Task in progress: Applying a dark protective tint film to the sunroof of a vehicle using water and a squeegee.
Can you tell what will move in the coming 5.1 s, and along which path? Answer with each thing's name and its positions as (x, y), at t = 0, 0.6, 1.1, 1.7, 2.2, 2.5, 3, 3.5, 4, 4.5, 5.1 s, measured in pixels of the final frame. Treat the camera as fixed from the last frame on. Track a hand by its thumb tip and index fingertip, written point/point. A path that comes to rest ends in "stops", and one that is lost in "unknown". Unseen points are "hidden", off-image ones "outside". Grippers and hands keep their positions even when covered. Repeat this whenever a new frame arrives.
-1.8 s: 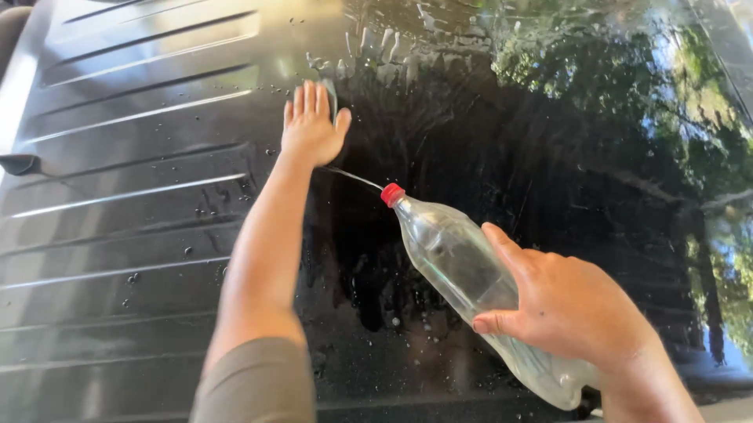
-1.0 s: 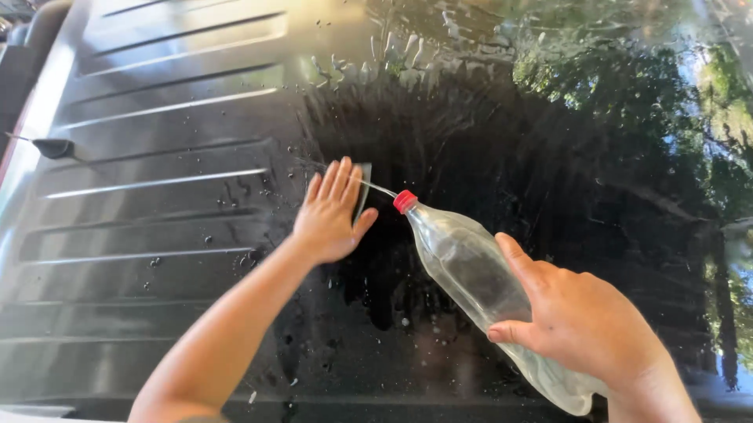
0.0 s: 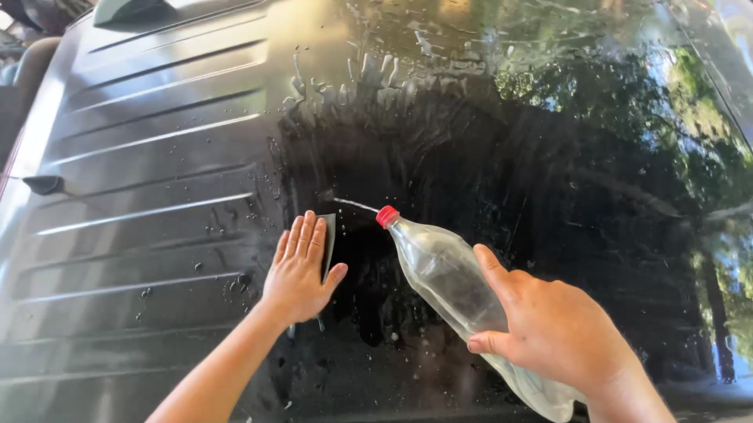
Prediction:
gray flexible sanding sheet: (322, 241) (319, 213) (347, 194) (365, 141) (374, 170) (347, 163) (270, 149) (288, 141) (275, 132) (257, 141) (274, 134)
left hand: (342, 251)/(314, 205) (335, 224)/(314, 181) (358, 204)/(339, 162) (377, 167)/(361, 128) (374, 201)/(368, 158) (360, 190)/(338, 153) (310, 177)/(281, 149) (321, 153)/(295, 126) (303, 139)/(275, 115) (284, 161)/(257, 134) (296, 139)/(272, 115)
right hand: (472, 345)/(485, 245) (469, 339)/(480, 243) (460, 344)/(480, 241) (461, 347)/(483, 243) (455, 358)/(480, 250) (448, 348)/(477, 240) (440, 333)/(469, 227) (454, 337)/(461, 234) (457, 346)/(471, 237) (453, 342)/(470, 236) (453, 335)/(465, 236)

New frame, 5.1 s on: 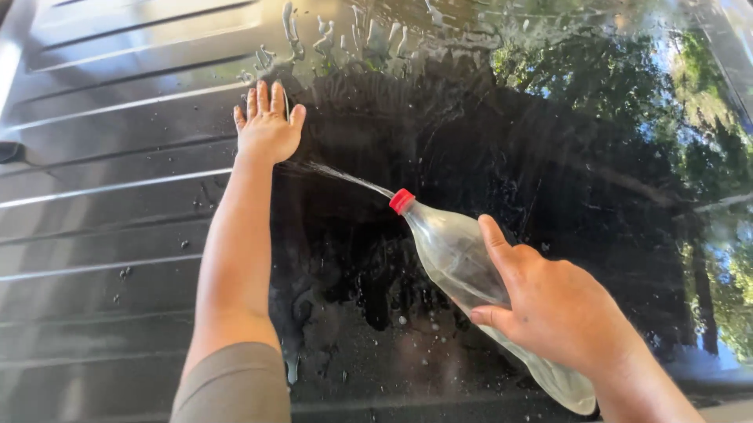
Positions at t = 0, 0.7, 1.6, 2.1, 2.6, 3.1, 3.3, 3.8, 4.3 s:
gray flexible sanding sheet: (279, 103) (308, 137) (330, 86) (297, 145) (279, 175) (298, 226) (280, 155) (300, 154) (315, 223)
left hand: (304, 110)/(277, 83) (323, 160)/(301, 123) (349, 101)/(332, 70) (317, 181)/(299, 142) (302, 209)/(280, 168) (312, 262)/(298, 211) (312, 192)/(286, 152) (309, 176)/(298, 143) (320, 259)/(306, 212)
right hand: (475, 315)/(489, 213) (474, 323)/(496, 219) (475, 312)/(499, 214) (475, 320)/(500, 213) (483, 335)/(479, 229) (480, 339)/(474, 227) (477, 335)/(473, 225) (475, 332)/(472, 220) (465, 328)/(457, 223)

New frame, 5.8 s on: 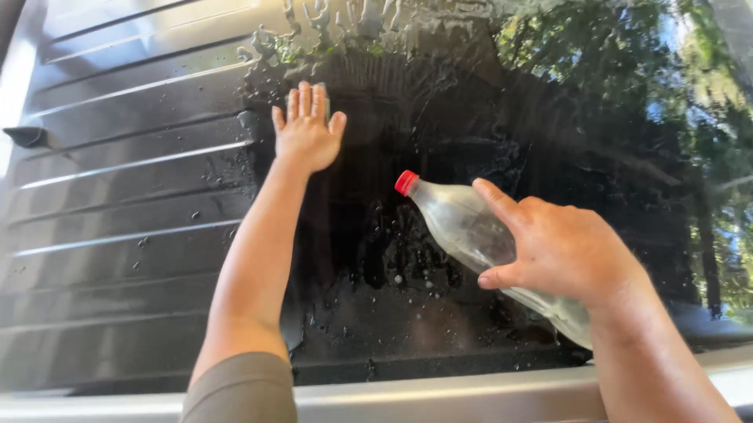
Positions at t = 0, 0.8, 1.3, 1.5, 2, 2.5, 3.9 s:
gray flexible sanding sheet: (320, 106) (312, 242) (292, 262) (277, 149) (311, 153) (353, 201) (359, 219)
left hand: (346, 129)/(324, 95) (324, 259)/(306, 212) (309, 283)/(291, 233) (298, 171)/(275, 134) (327, 186)/(311, 143) (359, 230)/(350, 181) (378, 249)/(359, 207)
right hand: (487, 285)/(479, 183) (478, 286)/(461, 187) (478, 289)/(462, 186) (473, 285)/(459, 185) (474, 286)/(464, 184) (474, 282)/(464, 183) (464, 284)/(464, 181)

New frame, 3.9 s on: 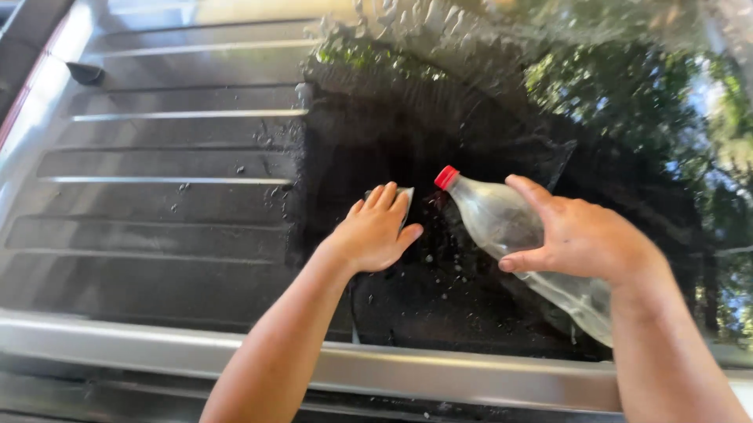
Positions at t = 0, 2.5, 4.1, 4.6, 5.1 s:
clear plastic bottle with red cap: (532, 244) (217, 87) (113, 161) (94, 155) (94, 155)
gray flexible sanding sheet: (399, 203) (399, 168) hidden hidden (466, 190)
left hand: (414, 233)/(399, 193) (388, 164)/(397, 157) (476, 192)/(467, 180) (462, 189)/(447, 160) (434, 203)/(428, 157)
right hand: (499, 271)/(509, 179) (267, 80)/(221, 19) (164, 205)/(123, 87) unknown

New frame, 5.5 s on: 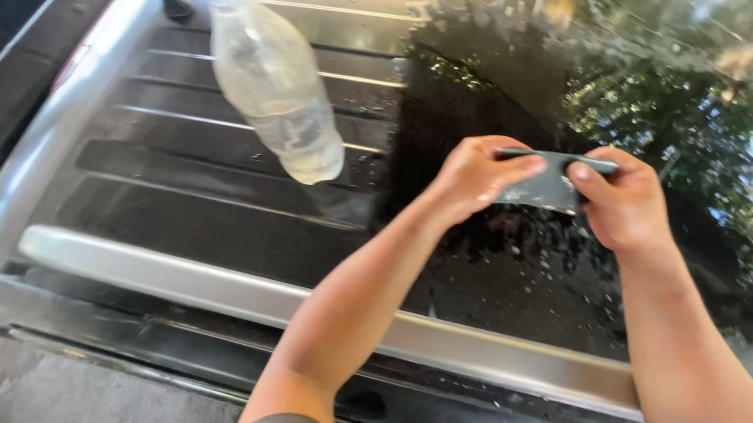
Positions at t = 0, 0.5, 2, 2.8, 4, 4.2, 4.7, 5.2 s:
gray flexible sanding sheet: (546, 180) (522, 187) (512, 183) (443, 107) (512, 193) (491, 138) (480, 150) (449, 188)
left hand: (542, 162)/(542, 162) (520, 163)/(515, 170) (505, 146)/(507, 150) (506, 204)/(487, 203) (496, 215)/(481, 221) (502, 238)/(477, 237) (498, 254)/(472, 245) (526, 220)/(502, 226)
right hand: (578, 168)/(581, 168) (546, 187)/(537, 182) (529, 190)/(538, 181) (418, 133)/(431, 91) (484, 221)/(490, 172) (479, 159)/(490, 119) (473, 173)/(482, 129) (445, 197)/(443, 152)

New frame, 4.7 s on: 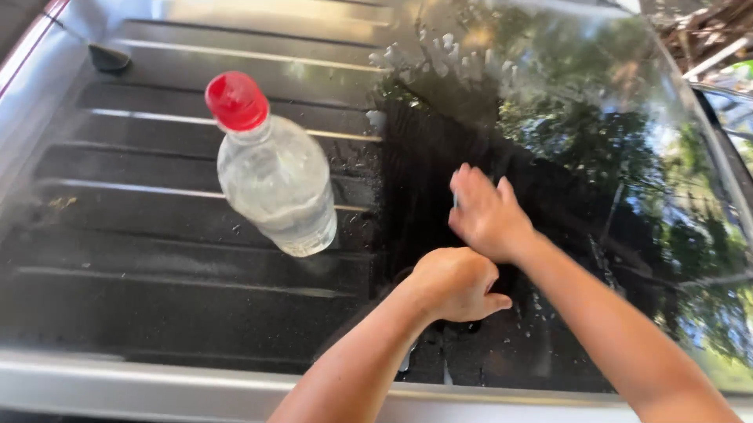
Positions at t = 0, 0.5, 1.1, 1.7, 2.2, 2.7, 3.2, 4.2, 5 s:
gray flexible sanding sheet: (461, 197) (438, 236) (397, 202) (470, 156) (519, 171) (532, 202) (540, 213) (537, 258) (503, 150)
left hand: (504, 307)/(476, 298) (531, 280)/(506, 283) (526, 266)/(500, 275) (507, 277)/(473, 277) (490, 271)/(461, 274) (493, 278)/(463, 279) (491, 278)/(462, 279) (493, 284)/(467, 281) (485, 285)/(456, 281)
right hand: (457, 219)/(460, 177) (434, 244)/(429, 202) (399, 227)/(390, 187) (452, 168)/(467, 136) (504, 177)/(521, 149) (520, 216)/(531, 180) (529, 228)/(542, 192) (520, 284)/(526, 239) (483, 159)/(500, 131)

